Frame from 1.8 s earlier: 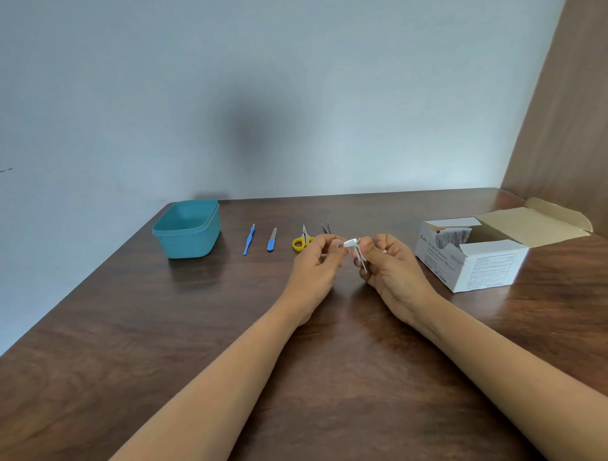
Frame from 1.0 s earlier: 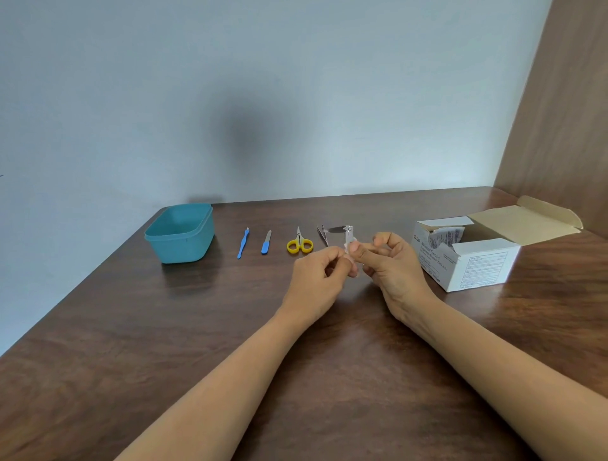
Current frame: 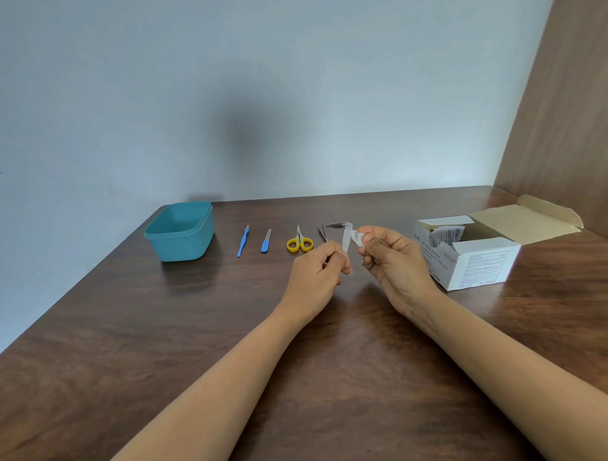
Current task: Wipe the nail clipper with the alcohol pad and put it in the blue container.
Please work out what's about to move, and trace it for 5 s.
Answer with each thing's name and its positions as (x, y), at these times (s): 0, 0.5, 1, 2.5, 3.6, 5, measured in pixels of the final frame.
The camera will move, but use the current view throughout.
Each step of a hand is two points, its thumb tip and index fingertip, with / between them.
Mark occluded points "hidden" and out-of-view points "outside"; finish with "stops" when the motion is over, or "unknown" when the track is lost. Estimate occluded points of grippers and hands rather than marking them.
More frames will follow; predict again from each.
silver nail clipper: (346, 238) (347, 238) (349, 240) (348, 246) (351, 259) (346, 242)
white alcohol pad: (357, 238) (358, 239) (354, 245) (371, 233) (352, 243) (371, 241)
left hand: (339, 252)/(347, 268) (339, 253)/(349, 270) (341, 256)/(348, 272) (337, 257)/(326, 272) (336, 264)/(329, 276) (324, 249)/(335, 263)
right hand: (362, 235)/(357, 230) (363, 237)/(360, 233) (354, 242)/(356, 241) (377, 225)/(371, 233) (354, 238)/(357, 237) (368, 233)/(372, 238)

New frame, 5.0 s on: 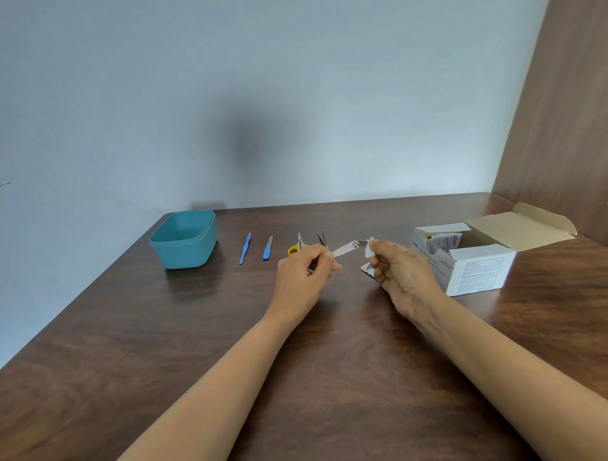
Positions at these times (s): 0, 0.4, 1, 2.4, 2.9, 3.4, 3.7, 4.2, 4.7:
silver nail clipper: (346, 249) (343, 245) (342, 242) (315, 240) (273, 226) (193, 191) (195, 213) hidden hidden
white alcohol pad: (370, 248) (354, 255) (351, 259) (324, 285) (320, 270) (259, 251) (254, 252) (253, 255) (284, 229)
left hand: (324, 256)/(335, 269) (342, 261)/(348, 272) (335, 244)/(344, 244) (317, 241)/(322, 236) (275, 224)/(283, 222) (193, 190)/(198, 187) (193, 211)/(193, 211) (198, 224)/(198, 224) (214, 197)/(212, 201)
right hand: (367, 241)/(371, 245) (352, 250)/(356, 250) (351, 256)/(350, 253) (324, 279)/(333, 284) (322, 265)/(322, 273) (259, 246)/(261, 256) (255, 247)/(256, 255) (254, 249)/(256, 258) (285, 227)/(283, 235)

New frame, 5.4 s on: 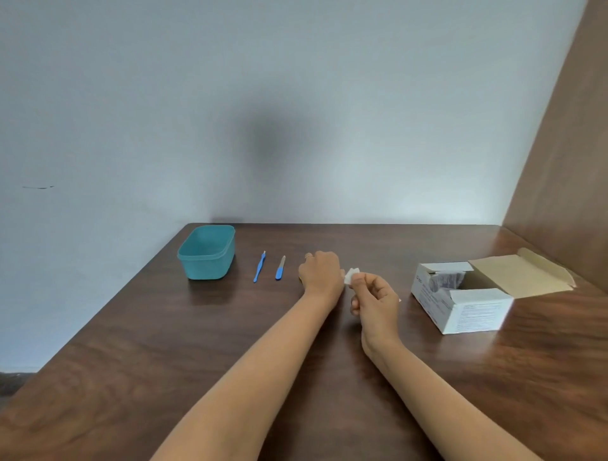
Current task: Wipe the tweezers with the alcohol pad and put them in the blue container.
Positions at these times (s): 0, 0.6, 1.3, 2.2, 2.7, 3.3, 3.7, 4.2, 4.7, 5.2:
metal tweezers: hidden (332, 256) (320, 283) (326, 291) (332, 295) (336, 297) (337, 296) stops
left hand: (334, 265)/(326, 261) (316, 266)/(319, 280) (300, 295)/(306, 304) (305, 299)/(311, 304) (315, 305)/(320, 311) (320, 308)/(325, 314) (323, 306)/(327, 313) stops

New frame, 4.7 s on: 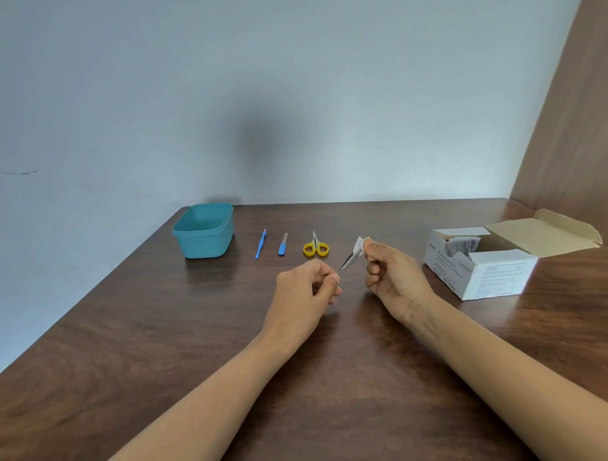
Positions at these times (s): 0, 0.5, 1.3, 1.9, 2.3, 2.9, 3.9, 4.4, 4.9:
left hand: (334, 271)/(338, 278) (335, 272)/(339, 279) (333, 273)/(337, 280) (333, 272)/(338, 279) (334, 272)/(339, 279) (336, 276)/(339, 285) stops
right hand: (360, 243)/(359, 244) (366, 236)/(370, 245) (362, 240)/(365, 247) (362, 239)/(361, 245) (364, 238)/(364, 245) (357, 242)/(349, 253) (364, 239)/(358, 248) (360, 241)/(364, 244) (367, 245)/(366, 241)

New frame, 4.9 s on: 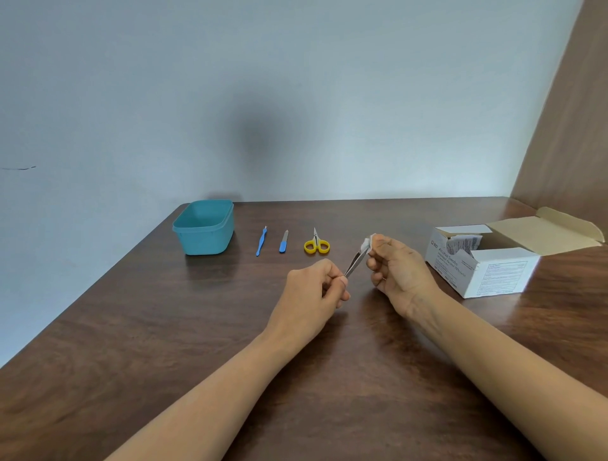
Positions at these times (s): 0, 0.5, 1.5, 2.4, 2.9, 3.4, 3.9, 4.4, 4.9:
white alcohol pad: (368, 243) (361, 237) (359, 239) (340, 260) (350, 258) (360, 250) (361, 252) (362, 233) (361, 235)
metal tweezers: (355, 263) (353, 262) (352, 262) (347, 246) (352, 257) (350, 273) (352, 270) (345, 249) (344, 247)
left hand: (341, 274)/(344, 284) (342, 273)/(344, 284) (341, 274)/(344, 282) (338, 273)/(341, 278) (340, 280)/(340, 286) (351, 281)/(341, 288) (351, 279)/(341, 289) (333, 261)/(337, 276) (333, 259)/(337, 274)
right hand: (368, 242)/(368, 239) (360, 242)/(383, 236) (363, 233)/(391, 243) (338, 254)/(366, 258) (346, 252)/(376, 254) (360, 245)/(391, 253) (358, 247)/(390, 250) (364, 232)/(388, 241) (364, 235)/(383, 240)

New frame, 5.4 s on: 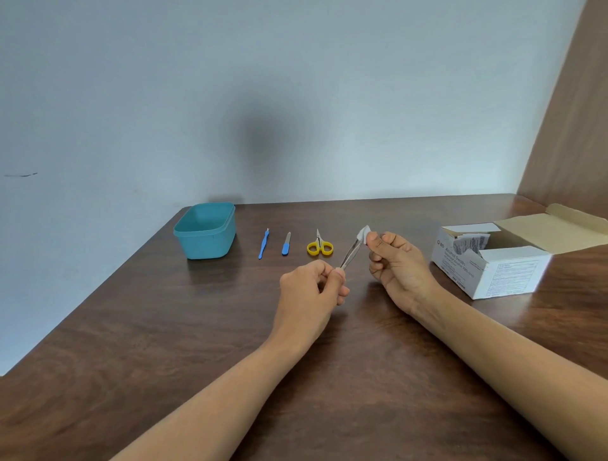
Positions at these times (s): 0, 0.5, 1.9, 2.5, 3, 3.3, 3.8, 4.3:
white alcohol pad: (364, 234) (360, 238) (363, 238) (363, 239) (363, 239) (363, 238) (355, 245) (361, 240)
right hand: (367, 235)/(383, 240) (362, 237)/(382, 241) (363, 240)/(386, 242) (363, 240)/(385, 240) (366, 236)/(387, 243) (364, 236)/(390, 240) (354, 244)/(380, 242) (364, 241)/(387, 241)

